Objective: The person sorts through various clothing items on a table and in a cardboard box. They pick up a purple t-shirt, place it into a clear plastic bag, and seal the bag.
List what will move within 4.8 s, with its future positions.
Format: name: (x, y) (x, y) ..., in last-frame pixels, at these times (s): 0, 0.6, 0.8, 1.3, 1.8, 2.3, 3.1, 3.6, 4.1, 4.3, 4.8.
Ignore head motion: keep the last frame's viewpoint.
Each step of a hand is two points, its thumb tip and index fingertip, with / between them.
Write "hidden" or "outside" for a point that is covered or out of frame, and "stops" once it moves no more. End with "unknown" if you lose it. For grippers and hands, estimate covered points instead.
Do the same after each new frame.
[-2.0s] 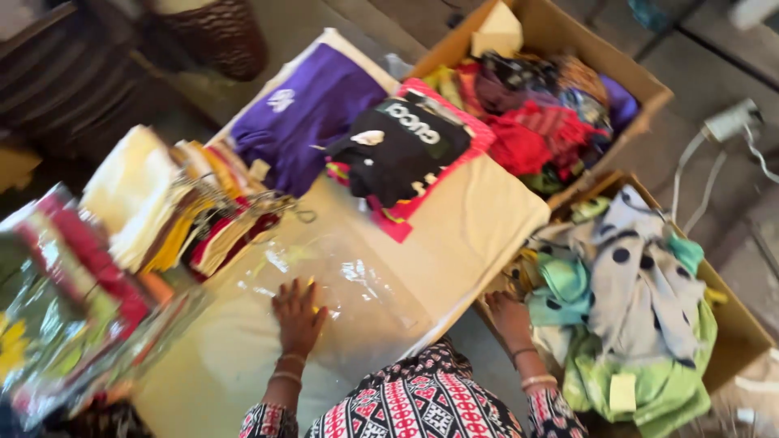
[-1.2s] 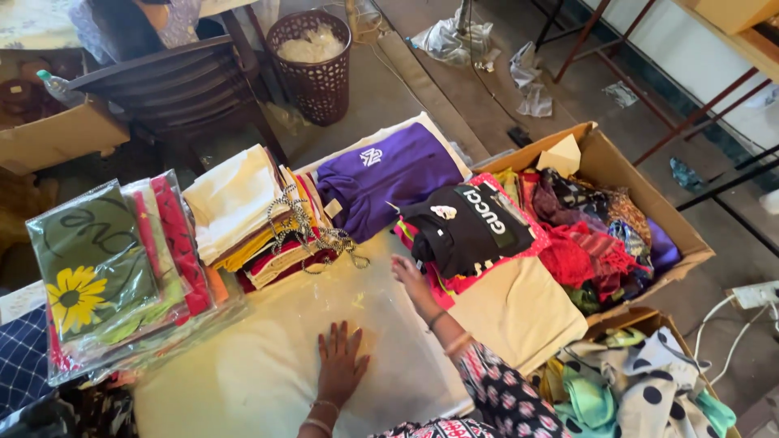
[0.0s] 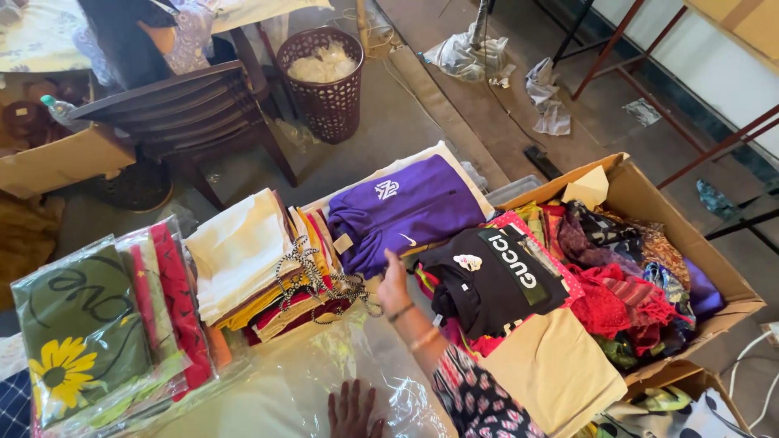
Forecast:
purple t-shirt: (404, 211) (404, 218) (402, 217) (406, 217) (413, 207) (394, 193) (370, 394) (361, 393) (362, 395) (361, 392) (361, 401)
left hand: (382, 416)/(371, 385) (387, 413)/(373, 387) (387, 416)/(373, 387) (386, 416)/(375, 387) (386, 412)/(375, 381) (382, 412)/(370, 381) (372, 430)/(373, 403) (328, 434)/(323, 413) outside outside outside/(307, 436)
right hand: (392, 246)/(393, 240) (457, 204)/(472, 197) (454, 199)/(473, 193) (470, 193)/(461, 196) (438, 193)/(447, 183) (426, 219)/(430, 200) (385, 373)/(387, 323) (403, 387)/(406, 349) (422, 416)/(427, 379) (421, 411)/(425, 384) (400, 408)/(410, 375)

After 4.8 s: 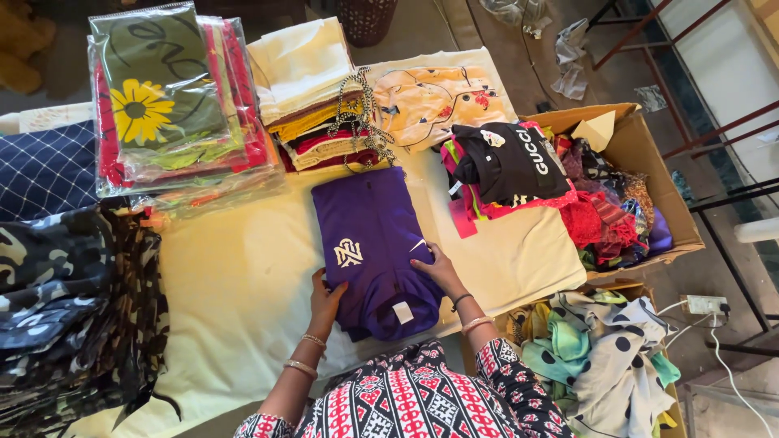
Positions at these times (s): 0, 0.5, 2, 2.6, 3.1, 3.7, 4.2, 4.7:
purple t-shirt: (376, 252) (380, 250) (402, 232) (389, 246) (403, 222) (415, 219) (437, 212) (437, 212)
left hand: (346, 282)/(325, 267) (349, 276)/(331, 266) (419, 293)/(405, 248) (345, 261)/(325, 248) (398, 261)/(397, 230) (400, 245)/(394, 226) (494, 336)/(504, 331) (481, 352)/(487, 339)
right hand: (411, 261)/(423, 242) (415, 262)/(428, 243) (397, 244)/(396, 228) (411, 243)/(430, 229) (485, 338)/(487, 334) (487, 411)/(490, 408) (514, 396)/(513, 414) (494, 382)/(497, 383)

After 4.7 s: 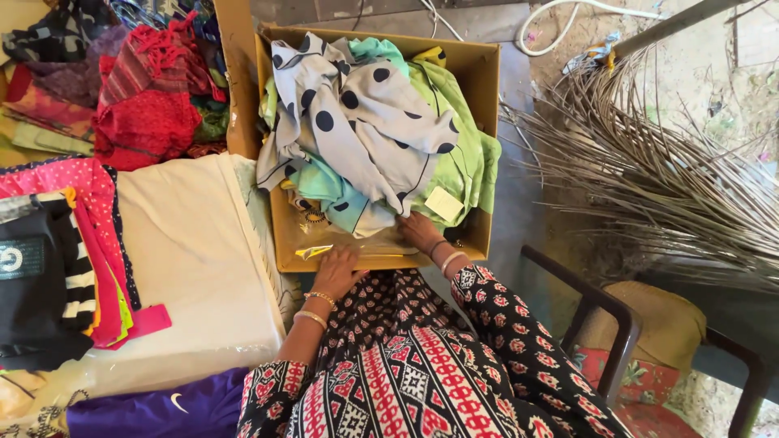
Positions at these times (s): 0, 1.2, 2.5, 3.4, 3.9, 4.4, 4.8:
clear plastic bag: hidden hidden hidden (378, 246) (378, 246) (392, 257) (407, 301)
left hand: (367, 271)/(357, 250) (362, 262)/(359, 238) (360, 265)/(355, 235) (363, 264)/(356, 233) (361, 264)/(349, 230) (359, 264)/(348, 231) (360, 265)/(355, 246)
right hand: (403, 240)/(405, 235) (408, 238)/(409, 238) (410, 241)/(411, 237) (414, 251)/(414, 248) (404, 239)/(405, 240) (440, 252)/(440, 249) (479, 309)/(477, 298)

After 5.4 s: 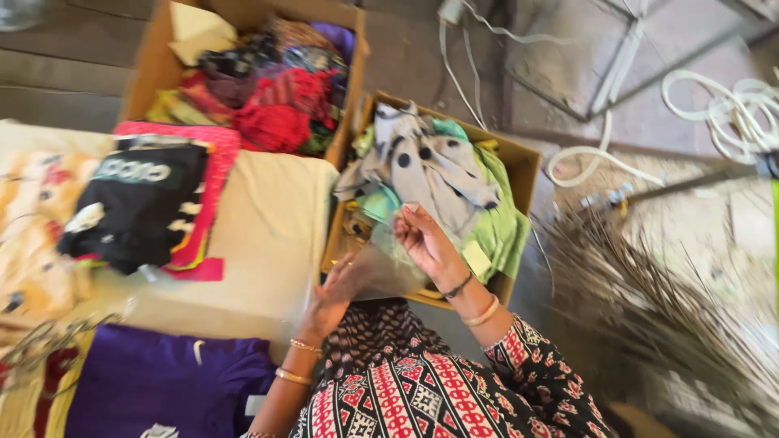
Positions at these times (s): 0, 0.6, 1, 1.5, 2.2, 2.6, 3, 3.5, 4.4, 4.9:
clear plastic bag: (371, 270) (246, 296) (249, 307) (275, 314) (323, 308) (331, 259) (343, 273) (330, 269) (323, 246) (317, 247)
light green garment: (499, 231) (499, 231) (499, 231) (499, 231) (499, 231) (499, 231) (499, 231) (499, 231) (501, 224) (495, 212)
left hand: (317, 288)/(353, 255) (195, 341)/(198, 333) (203, 359)/(203, 356) (221, 358)/(222, 353) (283, 318)/(283, 311) (263, 315)/(234, 303) (320, 286)/(308, 261) (306, 273)/(289, 250) (312, 258)/(293, 250) unknown
right hand: (410, 211)/(414, 216) (307, 246)/(304, 231) (323, 261)/(312, 230) (347, 266)/(339, 255) (371, 289)/(365, 287) (384, 273)/(379, 272) (368, 277)/(363, 275) (430, 274)/(429, 269) (476, 190)/(485, 173) (462, 206)/(472, 178)

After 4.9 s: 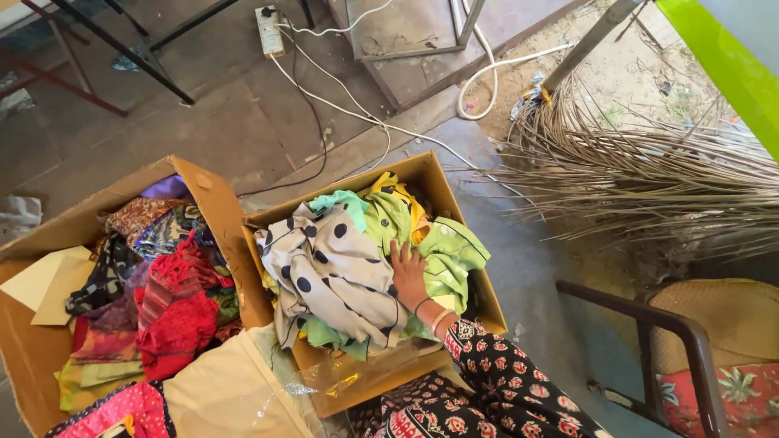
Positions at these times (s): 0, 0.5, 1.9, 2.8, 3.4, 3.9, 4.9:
clear plastic bag: (272, 428) (267, 431) outside (284, 283) (368, 319) (366, 339) (350, 356)
grey polka-dot garment: (331, 274) (342, 281) (339, 291) stops
light green garment: (438, 253) (448, 269) (445, 286) stops
right hand: (401, 273)/(394, 240) (413, 272)/(405, 243) (283, 415)/(258, 399) (351, 319)/(342, 327) (409, 354)/(401, 327) (357, 364)/(348, 346) (378, 383)/(381, 376)

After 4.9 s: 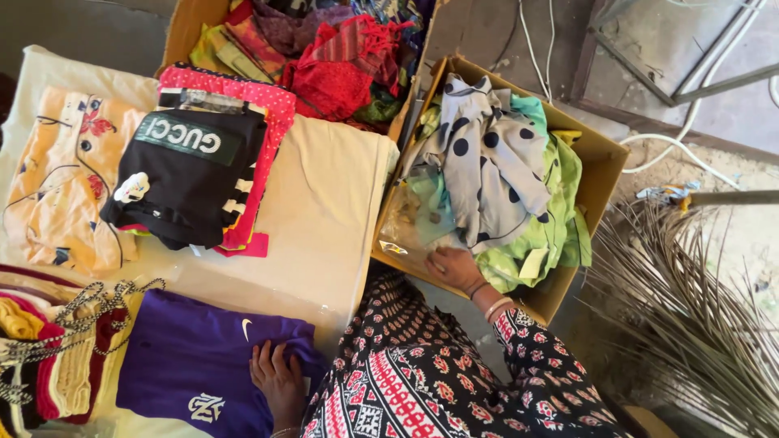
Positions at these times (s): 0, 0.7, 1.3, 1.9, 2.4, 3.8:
clear plastic bag: (420, 225) (416, 225) (401, 231) (405, 228) (399, 230) (389, 231)
left hand: (293, 355)/(282, 343) (301, 316)/(295, 308) (404, 266)/(403, 254) (403, 257)/(399, 253) (398, 260)/(396, 253) (403, 266)/(386, 225)
right hand: (429, 261)/(435, 257) (452, 253)/(459, 256) (449, 255)/(439, 254) (445, 269)/(452, 264) (447, 231)/(447, 235) (484, 268)/(491, 265)

